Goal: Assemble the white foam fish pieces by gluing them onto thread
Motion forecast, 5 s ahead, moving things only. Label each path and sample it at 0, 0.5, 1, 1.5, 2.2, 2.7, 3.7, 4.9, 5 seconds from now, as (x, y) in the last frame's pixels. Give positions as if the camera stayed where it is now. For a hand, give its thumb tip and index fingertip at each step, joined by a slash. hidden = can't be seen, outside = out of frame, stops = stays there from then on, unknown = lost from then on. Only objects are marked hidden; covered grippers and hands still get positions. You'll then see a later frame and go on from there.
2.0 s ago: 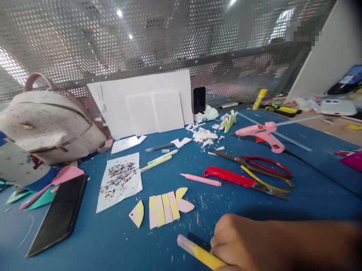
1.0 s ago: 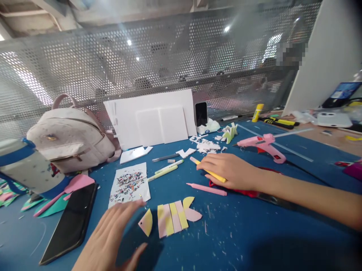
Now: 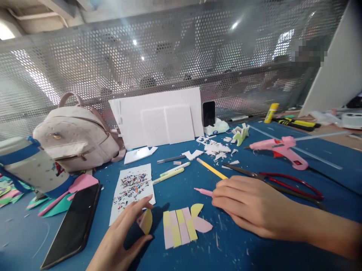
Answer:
foam fish head piece: (145, 221) (148, 222) (146, 221) (149, 227) (149, 227) (149, 227) (149, 227) (154, 233) (154, 233)
left hand: (147, 229)/(147, 198) (148, 230)/(148, 199) (144, 209)/(149, 194) (148, 204)/(155, 188) (142, 203)/(149, 200) (139, 202)/(149, 198) (141, 204)/(150, 199) (153, 241)/(158, 205) (154, 239)/(158, 203)
right hand: (227, 211)/(212, 206) (242, 227)/(225, 228) (242, 239)/(229, 240) (243, 236)/(229, 240) (240, 227)/(229, 235) (240, 227)/(230, 235) (239, 227)/(231, 235) (235, 222)/(224, 228) (235, 223)/(225, 229)

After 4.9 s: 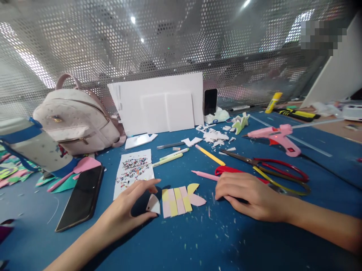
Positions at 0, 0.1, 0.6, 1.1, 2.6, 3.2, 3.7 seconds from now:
foam fish head piece: (154, 205) (154, 205) (149, 198) (161, 207) (171, 205) stops
foam fish body strip: (166, 203) (166, 203) (166, 203) (166, 203) (190, 194) (181, 186) (174, 197)
left hand: (153, 210)/(158, 182) (154, 209)/(158, 180) (149, 200)/(150, 172) (162, 215)/(165, 180) (195, 208)/(174, 157) (188, 201)/(162, 159) (179, 213)/(161, 165)
right hand: (226, 196)/(216, 200) (227, 196)/(217, 201) (229, 198)/(220, 204) (230, 198)/(221, 205) (212, 211)/(200, 169) (184, 208)/(181, 169) (178, 218)/(172, 174)

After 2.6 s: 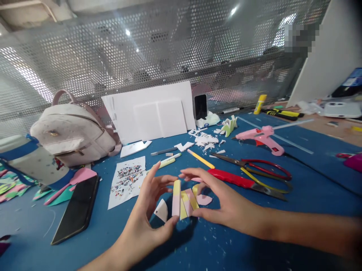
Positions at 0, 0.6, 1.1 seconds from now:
foam fish body strip: (176, 199) (169, 192) (163, 202)
left hand: (177, 212)/(158, 165) (170, 205)/(149, 167) (163, 218)/(148, 173)
right hand: (193, 213)/(183, 175) (167, 212)/(165, 176) (161, 222)/(157, 181)

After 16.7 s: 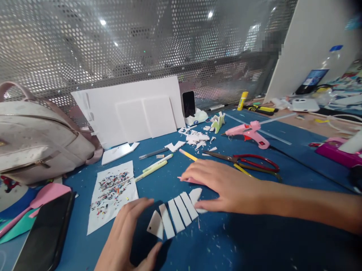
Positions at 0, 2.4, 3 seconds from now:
foam tail fin with yellow side: (195, 194) hidden (203, 197)
foam tail fin with pink side: (201, 209) (201, 198) (210, 208)
right hand: (195, 208)/(183, 182) (206, 205)/(191, 191) (234, 259)/(217, 253)

